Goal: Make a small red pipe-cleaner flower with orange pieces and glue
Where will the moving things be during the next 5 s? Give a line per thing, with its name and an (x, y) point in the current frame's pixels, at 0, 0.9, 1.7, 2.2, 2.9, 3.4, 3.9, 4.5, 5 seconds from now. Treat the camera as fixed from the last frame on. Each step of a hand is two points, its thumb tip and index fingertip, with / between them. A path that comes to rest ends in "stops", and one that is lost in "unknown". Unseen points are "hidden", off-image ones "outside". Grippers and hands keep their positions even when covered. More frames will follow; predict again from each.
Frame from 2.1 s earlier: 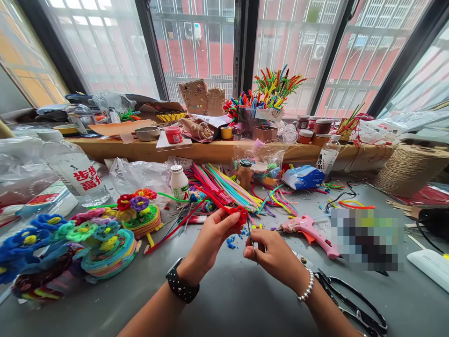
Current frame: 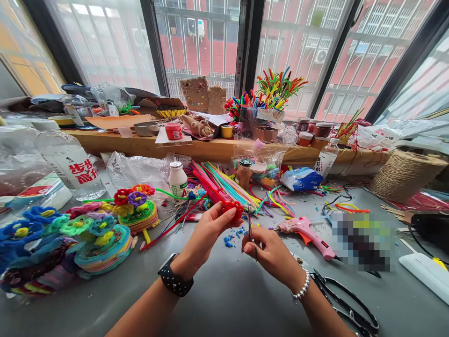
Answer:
small silver scissors: (250, 232) (250, 241) (250, 243) (251, 242) (249, 241) (250, 239) stops
right hand: (244, 246)/(246, 254) (238, 256)/(250, 261) (237, 260)/(255, 255) (237, 258)/(257, 252) (237, 254)/(258, 264) (239, 247)/(260, 265) (246, 256)/(253, 261) (243, 247)/(252, 260) (244, 246)/(251, 263)

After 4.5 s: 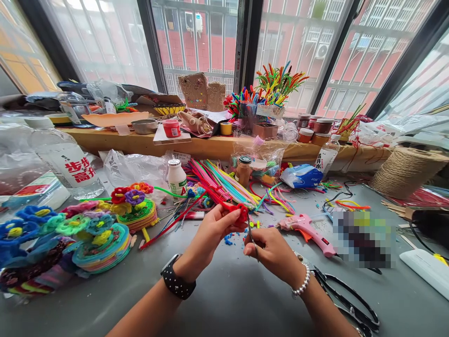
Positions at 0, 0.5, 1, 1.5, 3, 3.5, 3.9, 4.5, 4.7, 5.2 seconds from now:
red pipe-cleaner flower with stem: (240, 214) (240, 214) (239, 214) (237, 213) (237, 210) (236, 210) (237, 212) (234, 210) stops
left hand: (241, 212)/(239, 213) (242, 212)/(235, 213) (240, 211)/(235, 211) (238, 210)/(234, 211) (241, 209)/(240, 211) (239, 210)/(234, 204) (241, 213)/(234, 207) (239, 211)/(230, 206) (238, 211)/(232, 207) (237, 209)/(234, 202)
right hand: (242, 245)/(252, 258) (243, 244)/(250, 260) (246, 245)/(255, 263) (244, 244)/(260, 262) (240, 241)/(256, 263) (245, 253)/(253, 262) (243, 252)/(253, 264) (238, 248)/(255, 265) (238, 250)/(254, 267) (238, 246)/(258, 267)

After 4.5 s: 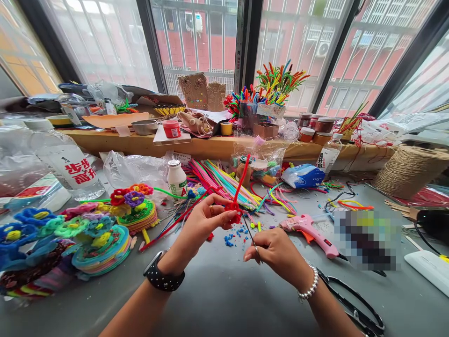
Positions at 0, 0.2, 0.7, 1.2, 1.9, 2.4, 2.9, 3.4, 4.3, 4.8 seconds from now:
left hand: (239, 213)/(231, 208) (238, 213)/(232, 208) (238, 211)/(235, 204) (237, 209)/(238, 201) (236, 211)/(238, 203) (243, 217)/(239, 207) (242, 214)/(239, 211) (243, 218)/(237, 207) (241, 217)/(230, 204) (240, 215)/(229, 201)
right hand: (238, 250)/(256, 267) (238, 252)/(255, 269) (239, 248)/(259, 270) (237, 256)/(252, 264) (244, 241)/(262, 261) (240, 249)/(253, 259) (243, 239)/(262, 259) (239, 250)/(256, 259) (240, 254)/(268, 259) (240, 257)/(267, 254)

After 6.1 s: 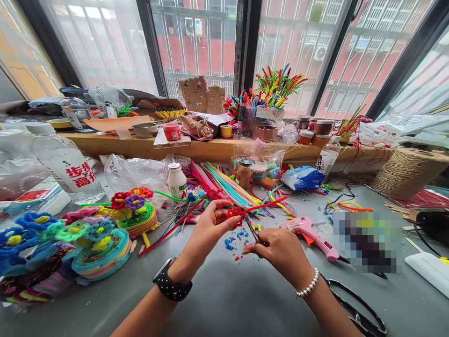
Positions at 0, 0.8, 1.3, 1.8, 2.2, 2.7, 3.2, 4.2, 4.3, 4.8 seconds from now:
red pipe-cleaner flower with stem: (236, 215) (232, 212) (235, 215) (235, 216) (234, 214) (234, 214) (237, 217) (223, 206) (222, 205) (214, 200)
small silver scissors: (255, 235) (253, 235) (252, 240) (251, 241) (250, 238) (250, 240) (252, 237) (249, 243) (249, 245) (239, 254)
left hand: (241, 216)/(231, 206) (234, 211)/(225, 204) (238, 214)/(227, 203) (239, 214)/(226, 203) (237, 211)/(225, 202) (235, 210)/(225, 202) (239, 214)/(230, 205) (224, 204)/(218, 199) (222, 202)/(217, 198) (214, 197)/(207, 191)
right hand: (245, 244)/(264, 256) (243, 248)/(267, 261) (241, 255)/(256, 261) (240, 259)/(259, 264) (244, 249)/(252, 264) (237, 254)/(258, 264) (238, 247)/(257, 263) (245, 255)/(253, 260) (250, 258)/(251, 260) (248, 257)/(247, 253)

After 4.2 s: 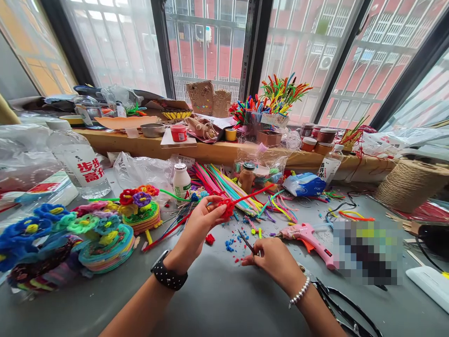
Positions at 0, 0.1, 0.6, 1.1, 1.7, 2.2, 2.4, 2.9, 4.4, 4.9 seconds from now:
red pipe-cleaner flower with stem: (227, 208) (226, 207) (218, 202) (244, 231) (241, 225) (244, 223) (246, 227) (250, 225) stops
small silver scissors: (250, 246) (250, 248) (240, 257) stops
left hand: (228, 206)/(222, 201) (226, 204)/(221, 200) (219, 199)/(212, 192) (246, 227)/(237, 212) (242, 219)/(232, 207) (247, 222)/(237, 211) (250, 223)/(240, 213) (247, 222)/(249, 225) (253, 230)/(245, 238) (253, 228)/(251, 235)
right hand: (245, 258)/(254, 264) (250, 261)/(251, 264) (248, 261)/(247, 257) (244, 242)/(245, 250) (239, 246)/(239, 253) (251, 232)/(247, 242) (252, 232)/(249, 235) (256, 231)/(253, 236) (255, 233)/(252, 240) (262, 227)/(259, 230)

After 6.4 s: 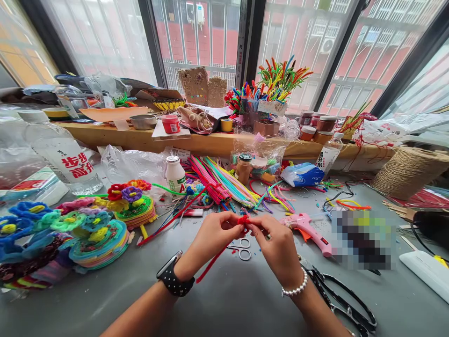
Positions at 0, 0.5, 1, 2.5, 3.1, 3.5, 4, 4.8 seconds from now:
red pipe-cleaner flower with stem: (243, 222) (257, 211) (246, 219) (247, 219) (247, 219) (245, 223) stops
left hand: (247, 228)/(246, 229) (246, 217)/(251, 214) (250, 224)/(251, 222) (250, 223)/(253, 225) (253, 225)/(254, 222) (253, 229)/(254, 229) (247, 230)/(250, 231) (249, 232)/(248, 233)
right hand: (252, 224)/(245, 224) (264, 215)/(259, 213) (256, 222)/(250, 217) (256, 228)/(247, 223) (255, 224)/(250, 218) (254, 229)/(249, 228) stops

